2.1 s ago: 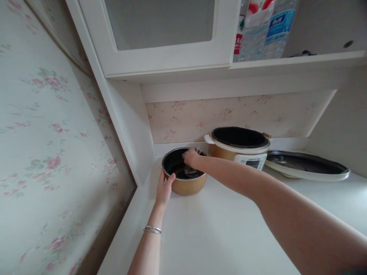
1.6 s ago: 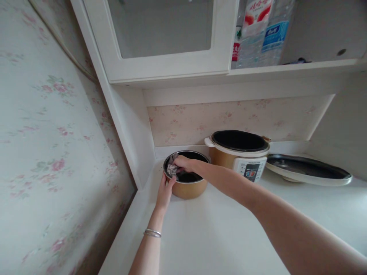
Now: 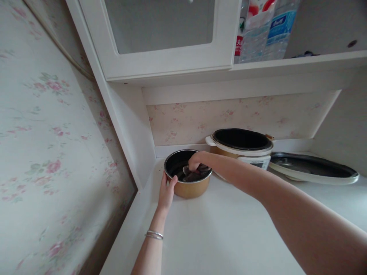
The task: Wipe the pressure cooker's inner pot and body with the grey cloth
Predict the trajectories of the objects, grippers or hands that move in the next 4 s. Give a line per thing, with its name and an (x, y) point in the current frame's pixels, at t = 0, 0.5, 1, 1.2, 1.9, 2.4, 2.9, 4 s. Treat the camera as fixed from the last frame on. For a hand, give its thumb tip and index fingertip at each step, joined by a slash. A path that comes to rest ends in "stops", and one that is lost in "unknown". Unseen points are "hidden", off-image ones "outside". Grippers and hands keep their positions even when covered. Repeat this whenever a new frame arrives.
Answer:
grey patterned cloth: hidden hidden (195, 172) (186, 174) (208, 134) (218, 189) (223, 180) (214, 183)
left hand: (176, 176)/(169, 166) (176, 177)/(171, 167) (176, 177)/(170, 166) (176, 177)/(171, 167) (176, 176)/(171, 166) (178, 177)/(172, 167) (178, 177)/(171, 167) (178, 180)/(175, 174)

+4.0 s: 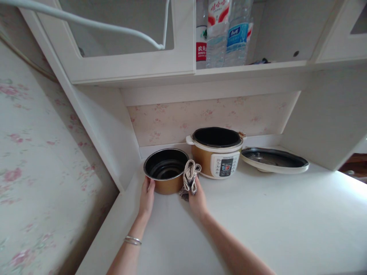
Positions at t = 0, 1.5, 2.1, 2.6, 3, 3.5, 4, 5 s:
gold inner pot with black interior: (167, 171) (167, 173) (168, 168) (172, 168) (168, 163) (166, 162) (169, 164) (170, 167)
grey patterned cloth: (190, 180) (193, 176) (191, 176) (192, 175) (188, 175) (186, 169) (191, 170) (191, 171)
left hand: (154, 179)/(153, 173) (153, 183)/(151, 176) (135, 167)/(139, 165) (155, 169)/(156, 165) (154, 178)/(157, 177) (145, 157)/(151, 156) (161, 180)/(159, 173) (151, 168)/(159, 162)
right hand: (190, 187)/(193, 172) (192, 185)/(192, 171) (190, 183)/(193, 169) (192, 185)/(193, 170) (191, 183)/(192, 168) (185, 175)/(189, 164) (190, 178)/(192, 165) (191, 178)/(194, 166)

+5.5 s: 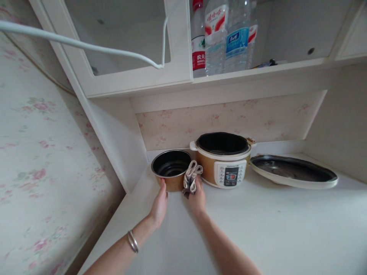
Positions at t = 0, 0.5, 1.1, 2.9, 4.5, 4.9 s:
gold inner pot with black interior: (171, 170) (175, 172) (179, 174) stops
grey patterned cloth: (192, 178) (183, 188) (200, 200) (216, 142) (230, 142) (214, 146)
right hand: (191, 189)/(194, 174) (185, 203)/(186, 182) (224, 196)/(206, 192) (236, 207)/(230, 210) (237, 211)/(228, 211) (237, 210)/(228, 212)

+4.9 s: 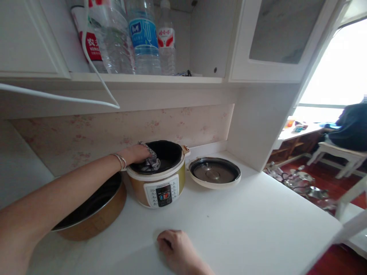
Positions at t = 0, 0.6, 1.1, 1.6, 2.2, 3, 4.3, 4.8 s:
grey patterned cloth: (149, 160) (169, 155) (154, 155) (156, 162) (166, 149) (159, 154) hidden (158, 165)
left hand: (146, 157)/(149, 159) (178, 154)/(176, 155) (155, 155)/(155, 158) (152, 158)/(157, 158) (167, 142)/(167, 143) (158, 162)/(158, 167) unknown

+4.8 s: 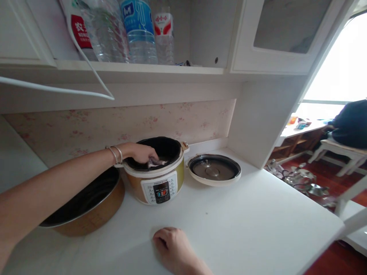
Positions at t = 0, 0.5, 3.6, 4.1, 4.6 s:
gold inner pot with black interior: (89, 205) (89, 205) (9, 194) (122, 142) (148, 152)
grey patterned cloth: (155, 162) hidden (213, 229) stops
right hand: (160, 241)/(152, 247) (158, 244)/(152, 244) (68, 207)/(94, 172) unknown

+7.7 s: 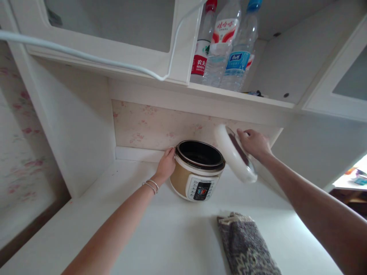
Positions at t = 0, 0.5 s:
white pressure cooker lid: (236, 154) (196, 153)
right hand: (239, 130)/(241, 135) (190, 135)/(197, 136)

